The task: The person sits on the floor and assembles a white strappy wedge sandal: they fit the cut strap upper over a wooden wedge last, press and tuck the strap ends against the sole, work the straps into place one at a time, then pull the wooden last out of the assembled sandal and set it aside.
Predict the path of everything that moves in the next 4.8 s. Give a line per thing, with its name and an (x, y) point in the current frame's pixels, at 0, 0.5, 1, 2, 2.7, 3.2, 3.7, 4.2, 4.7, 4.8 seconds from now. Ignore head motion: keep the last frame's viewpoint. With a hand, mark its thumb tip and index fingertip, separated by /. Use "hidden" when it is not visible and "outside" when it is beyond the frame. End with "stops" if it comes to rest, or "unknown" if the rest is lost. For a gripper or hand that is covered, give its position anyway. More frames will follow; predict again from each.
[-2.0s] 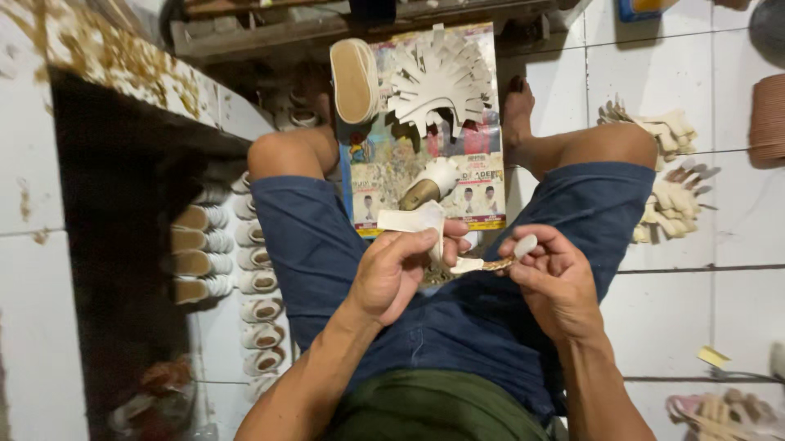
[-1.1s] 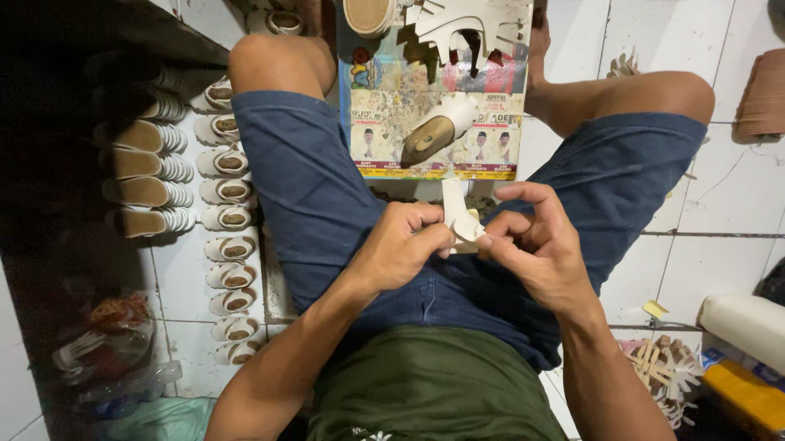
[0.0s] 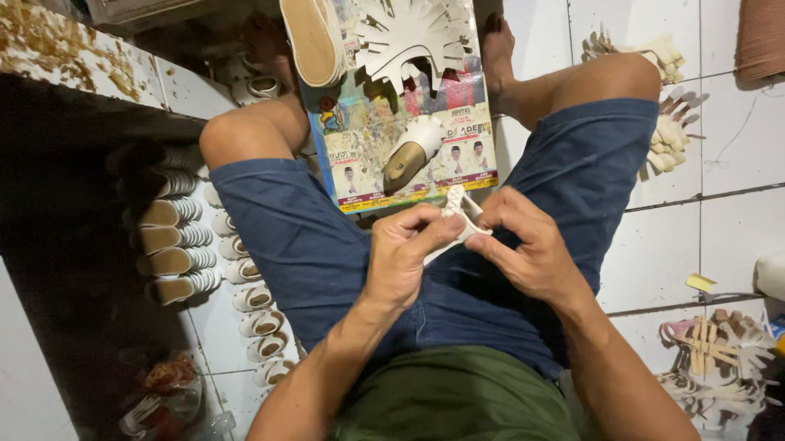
white braided ankle strap: (457, 214) (507, 186) (512, 186) (482, 197) (481, 194) (478, 208) (544, 155) (580, 154) (523, 164) (499, 156)
wooden last with white sandal upper: (413, 154) (427, 133) (425, 131) (448, 193) (454, 190) (442, 204) (517, 124) (560, 113) (494, 147) (474, 155)
left hand: (455, 226)/(460, 223) (445, 137)/(410, 86) (410, 117)/(408, 102) (467, 230)/(455, 182) (447, 193)/(443, 161) (459, 238)/(444, 180) (521, 182)/(495, 161) (541, 182)/(517, 156) (474, 162)/(474, 132) (477, 162)/(468, 130)
right hand: (470, 242)/(483, 233) (529, 201)/(535, 185) (523, 210)/(537, 197) (475, 252)/(502, 205) (482, 230)/(505, 191) (474, 251)/(499, 212) (567, 171)/(548, 160) (590, 177)/(569, 161) (526, 193)/(558, 160) (501, 198)/(529, 159)

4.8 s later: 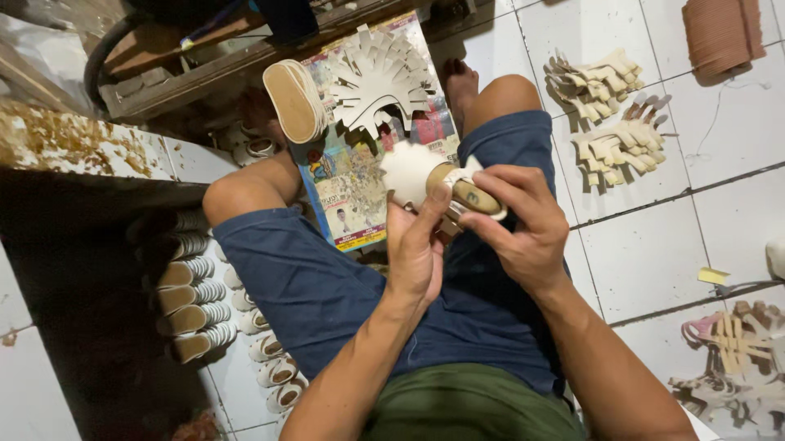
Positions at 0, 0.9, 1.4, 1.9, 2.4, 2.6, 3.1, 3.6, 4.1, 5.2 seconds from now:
white braided ankle strap: (457, 184) (453, 216) (450, 217) (489, 190) (527, 161) (522, 171) (502, 177) (503, 180) (503, 185) (525, 222)
wooden last with white sandal upper: (439, 185) (422, 221) (423, 222) (459, 169) (503, 126) (529, 120) (506, 157) (505, 162) (508, 172) (551, 203)
left hand: (436, 191)/(429, 165) (432, 246)/(408, 202) (425, 237)/(409, 201) (470, 220)/(439, 183) (497, 194)/(470, 177) (510, 188)/(482, 165) (508, 171)/(492, 154) (510, 172)/(495, 160) (504, 176)/(493, 165) (519, 233)/(504, 215)
right hand: (467, 220)/(484, 182) (453, 271)/(467, 226) (450, 268)/(468, 224) (504, 202)/(510, 182) (539, 182)/(519, 168) (542, 180)/(521, 160) (531, 168)/(522, 139) (517, 155)/(531, 147) (539, 151)/(523, 134) (522, 233)/(545, 182)

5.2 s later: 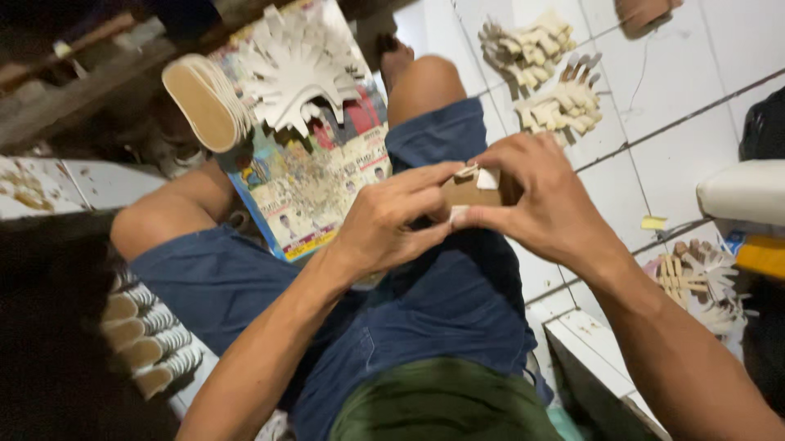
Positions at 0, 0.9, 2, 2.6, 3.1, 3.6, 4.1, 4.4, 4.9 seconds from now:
white braided ankle strap: (461, 211) (463, 211) (441, 198) (443, 209) (453, 205) (457, 224) (436, 198) (420, 179) (400, 216)
wooden last with white sandal upper: (483, 187) (494, 179) (449, 180) (483, 176) (475, 188) (461, 207) (467, 219) (453, 149) (414, 169)
left hand: (455, 223)/(437, 207) (447, 226)/(431, 211) (393, 218)/(448, 210) (438, 221)/(417, 206) (446, 222)/(422, 209) (447, 241)/(425, 229) (457, 238)/(461, 213) (447, 211)/(398, 206) (399, 233)/(375, 149)
right hand: (459, 222)/(477, 165) (486, 159)/(462, 125) (432, 145)/(445, 143) (491, 205)/(479, 120) (455, 167)/(457, 149) (483, 217)/(466, 198) (471, 214)/(459, 177) (545, 149)/(543, 95) (436, 213)/(417, 155)

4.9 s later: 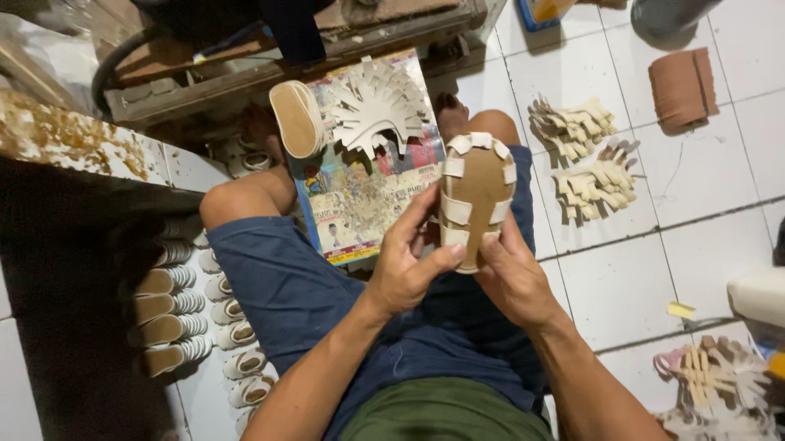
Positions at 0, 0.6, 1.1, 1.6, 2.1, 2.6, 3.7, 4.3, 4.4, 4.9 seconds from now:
white braided ankle strap: (456, 238) (438, 252) (437, 277) (415, 329) (403, 355) hidden (337, 233) (356, 258) (358, 254) (410, 276)
wooden last with white sandal upper: (476, 200) (450, 215) (420, 247) (416, 298) (408, 321) (434, 321) (343, 248) (359, 273) (360, 268) (408, 278)
left hand: (455, 249)/(446, 178) (440, 255)/(428, 199) (414, 271)/(411, 227) (407, 306)/(403, 274) (393, 305)/(410, 301) (435, 305)/(433, 300) (298, 234)/(341, 210) (326, 248)/(347, 218) (325, 253)/(334, 222) (421, 311)/(364, 258)
right hand: (489, 239)/(477, 191) (466, 250)/(456, 213) (435, 275)/(432, 230) (433, 283)/(416, 268) (429, 313)/(412, 281) (445, 300)/(435, 288) (393, 348)/(402, 350) (383, 278)/(371, 249) (386, 276)/(377, 244) (403, 233)/(385, 244)

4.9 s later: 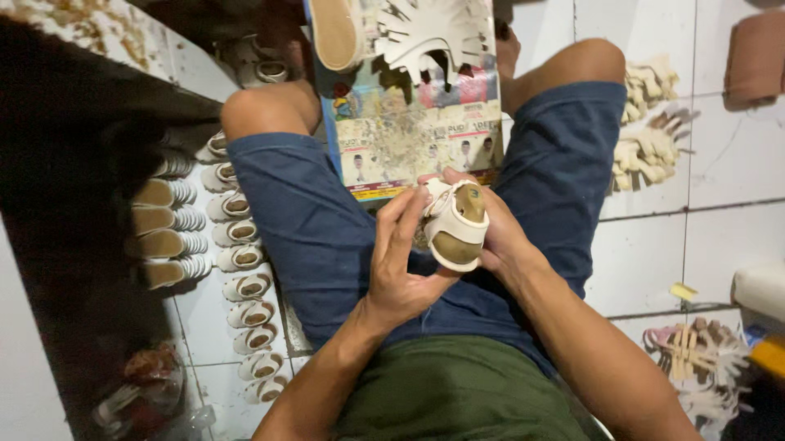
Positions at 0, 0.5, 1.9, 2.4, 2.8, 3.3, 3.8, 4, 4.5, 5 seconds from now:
white braided ankle strap: (459, 222) (451, 222) (391, 212) (396, 209) (409, 230) (399, 214) (459, 224) (458, 224) (457, 239) (409, 180)
wooden last with white sandal upper: (455, 223) (449, 223) (397, 228) (398, 225) (409, 244) (399, 229) (456, 225) (453, 224) (453, 228) (386, 163)
left hand: (470, 261)/(422, 194) (464, 256)/(435, 200) (344, 179)/(405, 161) (350, 176)/(408, 185) (372, 195)/(415, 181) (352, 197)/(388, 170) (461, 258)/(411, 207) (460, 259)/(431, 215) (423, 253)/(390, 194) (321, 151)/(375, 108)
right hand: (451, 172)/(426, 182) (445, 171)/(429, 183) (447, 204)/(445, 165) (437, 221)/(438, 213) (434, 227)/(427, 198) (447, 206)/(442, 174) (463, 175)/(420, 179) (463, 178)/(423, 188) (463, 176)/(424, 175) (428, 228)/(445, 165)

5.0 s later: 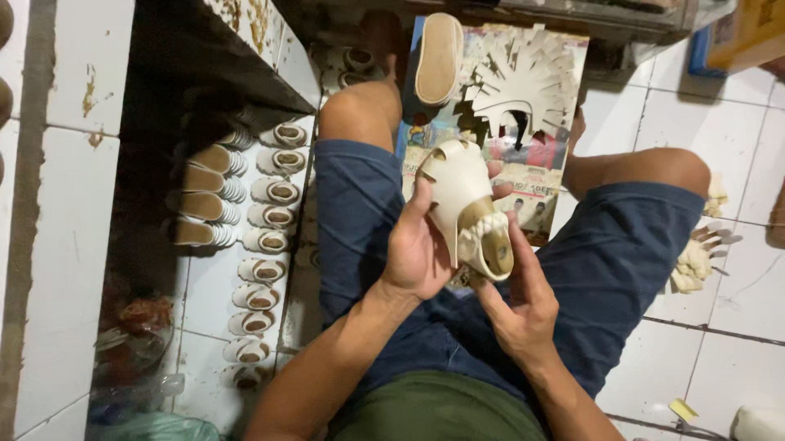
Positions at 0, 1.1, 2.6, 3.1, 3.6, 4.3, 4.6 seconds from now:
white braided ankle strap: (483, 230) (496, 285) (476, 249) (467, 271) (473, 262) (297, 283) (307, 295)
wooden last with white sandal upper: (466, 208) (480, 249) (474, 260) (468, 276) (469, 269) (284, 275) (301, 293)
left hand: (418, 183)/(474, 158) (419, 182)/(492, 192) (431, 266)/(488, 259) (426, 269)/(478, 281) (412, 254)/(463, 259) (279, 272)/(265, 270) (312, 277)/(285, 292)
right hand: (483, 278)/(517, 226) (483, 282)/(508, 255) (520, 234)/(512, 201) (510, 280)/(503, 225) (508, 269)/(511, 228) (551, 206)/(554, 179) (558, 215)/(560, 193)

